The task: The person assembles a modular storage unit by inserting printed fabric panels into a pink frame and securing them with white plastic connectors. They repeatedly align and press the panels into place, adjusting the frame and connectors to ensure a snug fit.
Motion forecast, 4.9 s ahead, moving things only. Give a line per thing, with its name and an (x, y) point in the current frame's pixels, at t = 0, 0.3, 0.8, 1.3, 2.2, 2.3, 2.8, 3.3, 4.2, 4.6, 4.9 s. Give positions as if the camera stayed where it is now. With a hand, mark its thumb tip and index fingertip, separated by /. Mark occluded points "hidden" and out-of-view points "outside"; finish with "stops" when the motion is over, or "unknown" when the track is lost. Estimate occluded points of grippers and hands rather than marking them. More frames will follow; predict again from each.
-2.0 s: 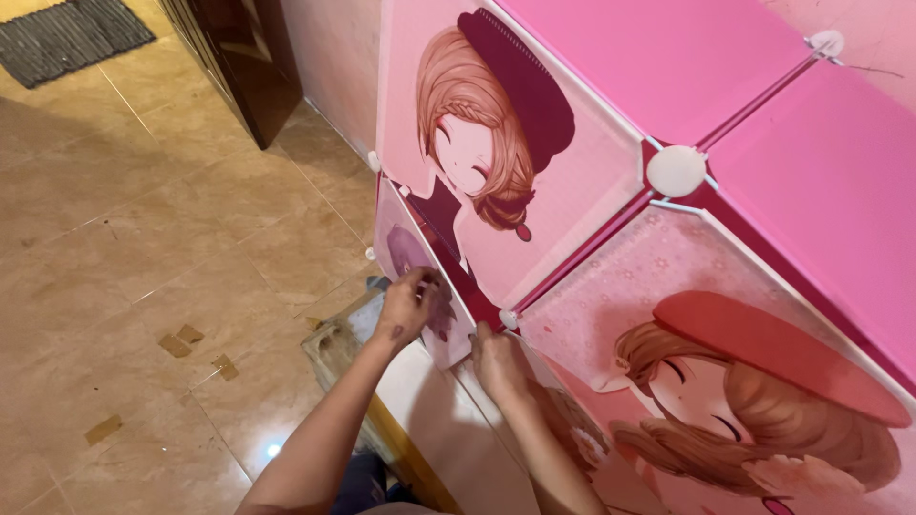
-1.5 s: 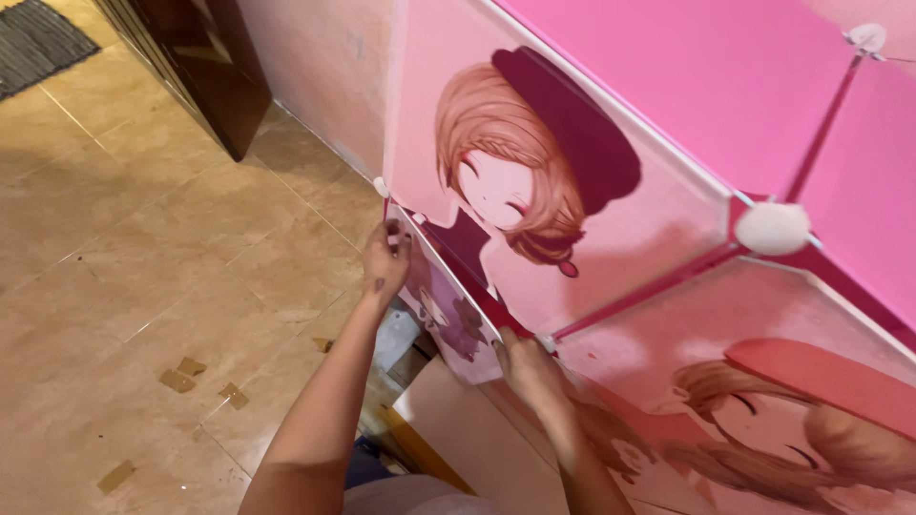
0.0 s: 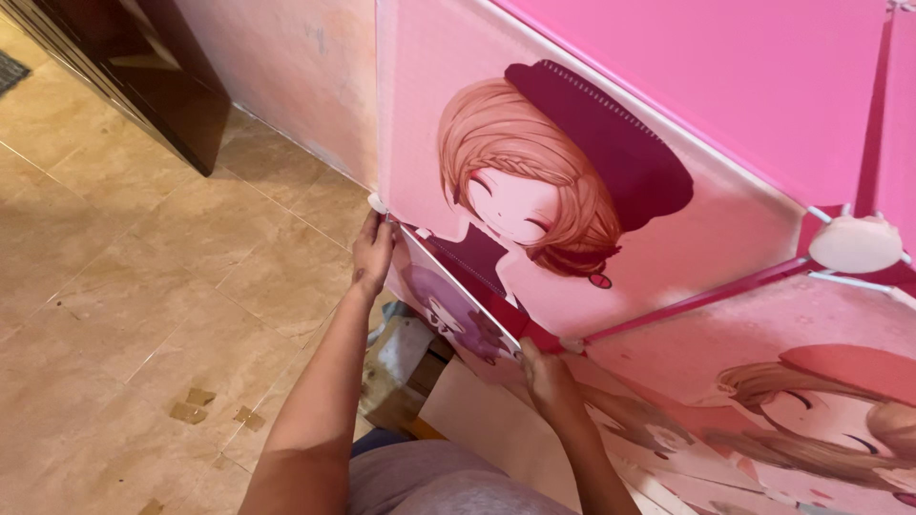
left hand: (388, 224)/(380, 206) (390, 222)/(380, 209) (393, 227)/(362, 197) (399, 226)/(368, 197) (392, 221)/(383, 210) (390, 221)/(382, 212) (389, 219)/(380, 214) (385, 219)/(382, 214) (395, 221)/(394, 218) stops
right hand: (525, 360)/(527, 361) (523, 361)/(524, 362) (526, 360)/(528, 359) (530, 357)/(530, 362) (533, 354)/(534, 357) (532, 353)/(534, 358) (529, 351)/(531, 362) (529, 357)/(529, 357) (468, 308)/(440, 257) stops

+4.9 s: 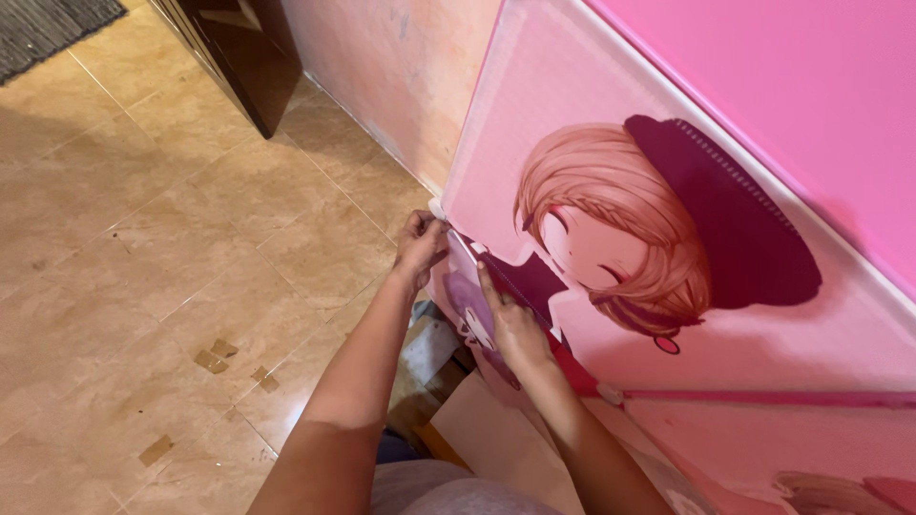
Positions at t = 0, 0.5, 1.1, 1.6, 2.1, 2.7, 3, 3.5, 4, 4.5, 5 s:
panel printed with purple-haired girl: (471, 309) (481, 319) (480, 313) (481, 315) (477, 314) (474, 316) (482, 320) stops
left hand: (443, 222)/(440, 219) (438, 221)/(435, 211) (436, 218)/(433, 208) (421, 184)/(429, 202) (421, 182)/(427, 197) (417, 185)/(431, 200) (413, 186)/(427, 203) (488, 306)/(490, 290) (498, 313)/(507, 303) stops
right hand: (505, 322)/(485, 263) (544, 361)/(522, 304) (547, 353)/(525, 301) (545, 353)/(521, 304) (540, 353)/(519, 304) (557, 376)/(559, 353) (571, 406)/(575, 389) (566, 397)/(567, 383) (570, 394)/(568, 396) stops

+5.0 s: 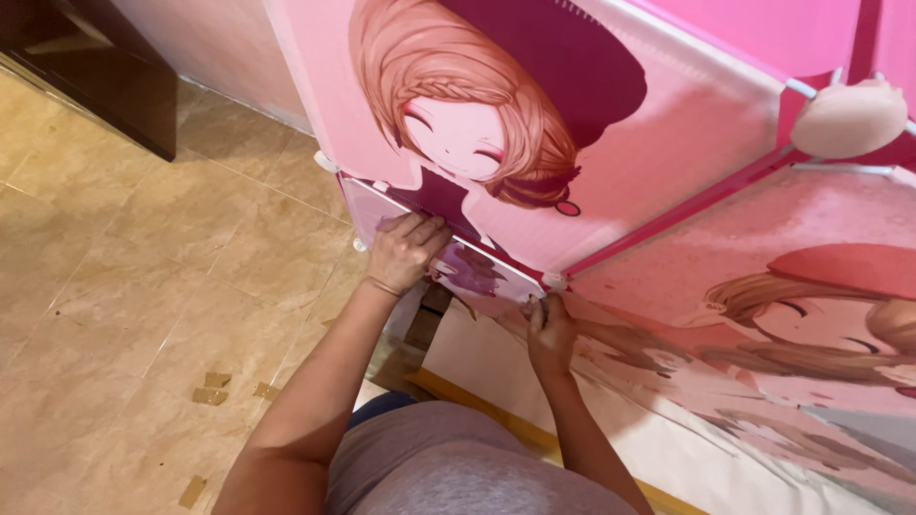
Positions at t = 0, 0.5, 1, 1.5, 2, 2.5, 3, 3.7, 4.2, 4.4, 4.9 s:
left hand: (437, 243)/(445, 231) (430, 241)/(443, 229) (438, 247)/(445, 232) (443, 243)/(446, 231) (447, 245)/(445, 234) (446, 241)/(440, 234) (429, 247)/(444, 232) (366, 214)/(335, 186) (376, 215)/(333, 177) (375, 215)/(339, 179) (397, 234)/(349, 196)
right hand: (538, 300)/(537, 304) (533, 299)/(532, 305) (532, 298)/(534, 303) (532, 300)/(534, 303) (530, 304)/(531, 307) (530, 305)/(531, 306) (528, 303)/(531, 309) (524, 309)/(527, 311) (514, 313)/(512, 318) (518, 321)/(517, 323) (516, 317)/(519, 325)

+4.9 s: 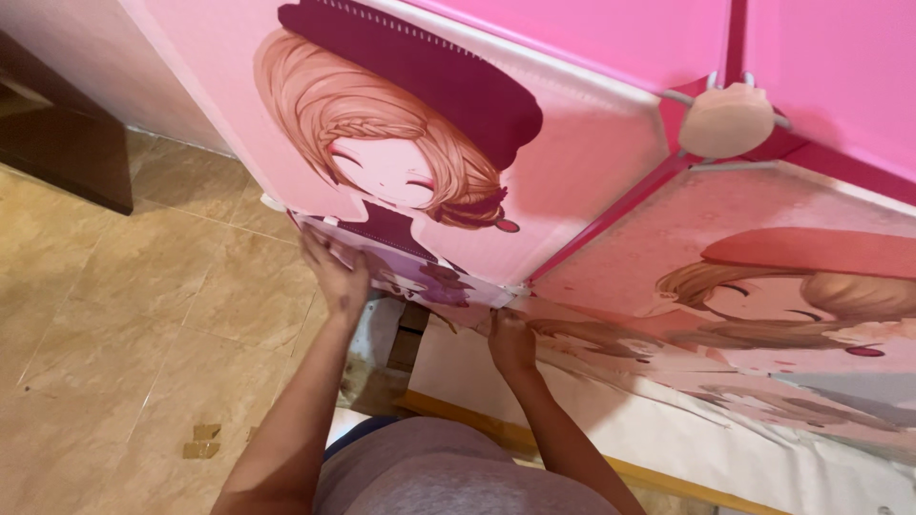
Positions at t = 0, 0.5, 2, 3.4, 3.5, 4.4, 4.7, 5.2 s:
panel printed with purple-haired girl: (404, 279) (398, 282) (435, 250) stops
left hand: (358, 250)/(302, 220) (471, 327)/(491, 301) (583, 332)/(596, 285) outside outside outside outside outside
right hand: (494, 312)/(498, 319) (504, 327)/(506, 326) (661, 370)/(723, 347) outside outside outside outside outside

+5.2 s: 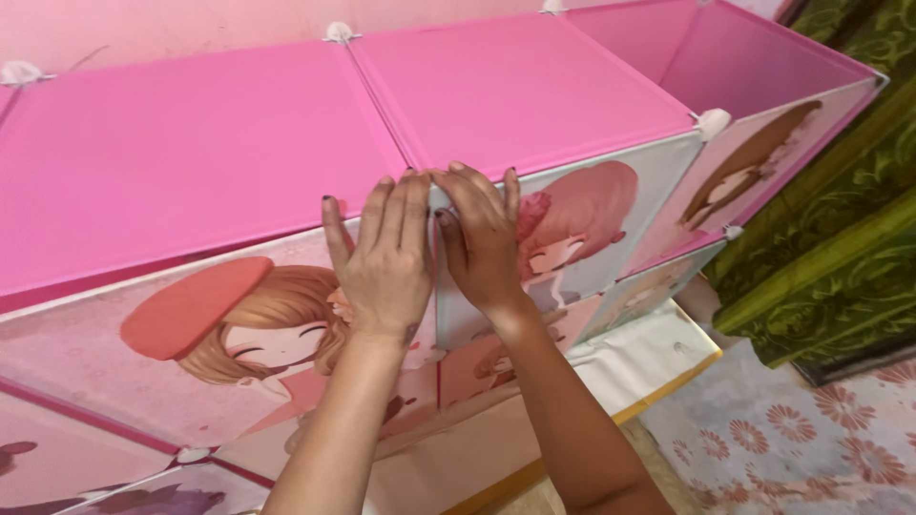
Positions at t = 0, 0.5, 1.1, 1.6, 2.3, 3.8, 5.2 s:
left hand: (411, 212)/(412, 169) (452, 231)/(435, 175) (639, 174)/(661, 121) (687, 139)/(694, 96) (676, 142)/(679, 107) (681, 139)/(707, 104) (685, 132)/(711, 97)
right hand: (447, 212)/(439, 175) (455, 232)/(448, 177) (647, 168)/(655, 132) (690, 136)/(703, 101) (686, 140)/(688, 110) (709, 137)/(715, 113) (688, 152)/(705, 116)

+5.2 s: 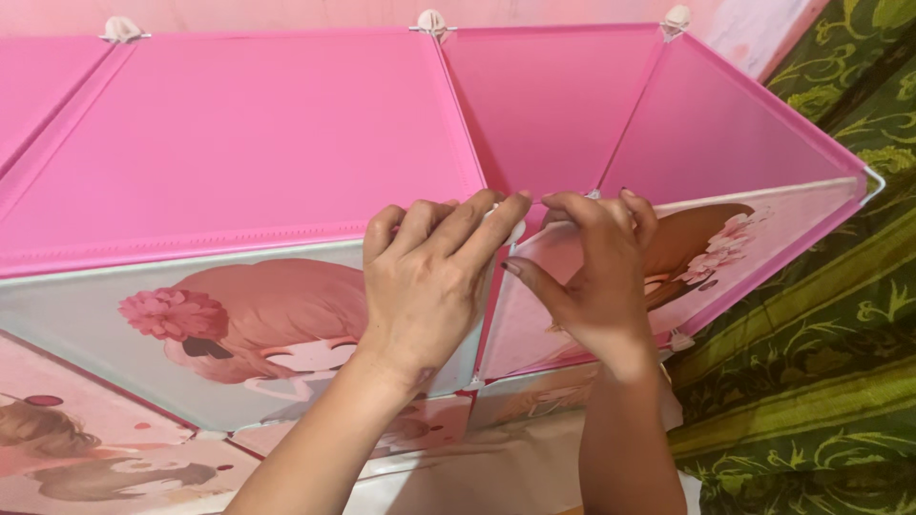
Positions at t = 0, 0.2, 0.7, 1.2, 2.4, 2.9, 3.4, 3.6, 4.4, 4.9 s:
left hand: (483, 239)/(519, 193) (487, 238)/(518, 199) (491, 238)/(517, 200) (496, 233)/(515, 186) (513, 249)/(505, 192) (513, 245)/(504, 186) (510, 248)/(503, 189) (515, 250)/(505, 194) (530, 250)/(514, 195) (658, 230)/(668, 192)
right hand: (510, 265)/(541, 214) (508, 260)/(528, 229) (507, 259)/(526, 239) (524, 258)/(548, 205) (530, 255)/(574, 198) (520, 275)/(577, 209) (510, 285)/(574, 212) (498, 291)/(575, 210) (585, 266)/(619, 209) (724, 241)/(736, 206)

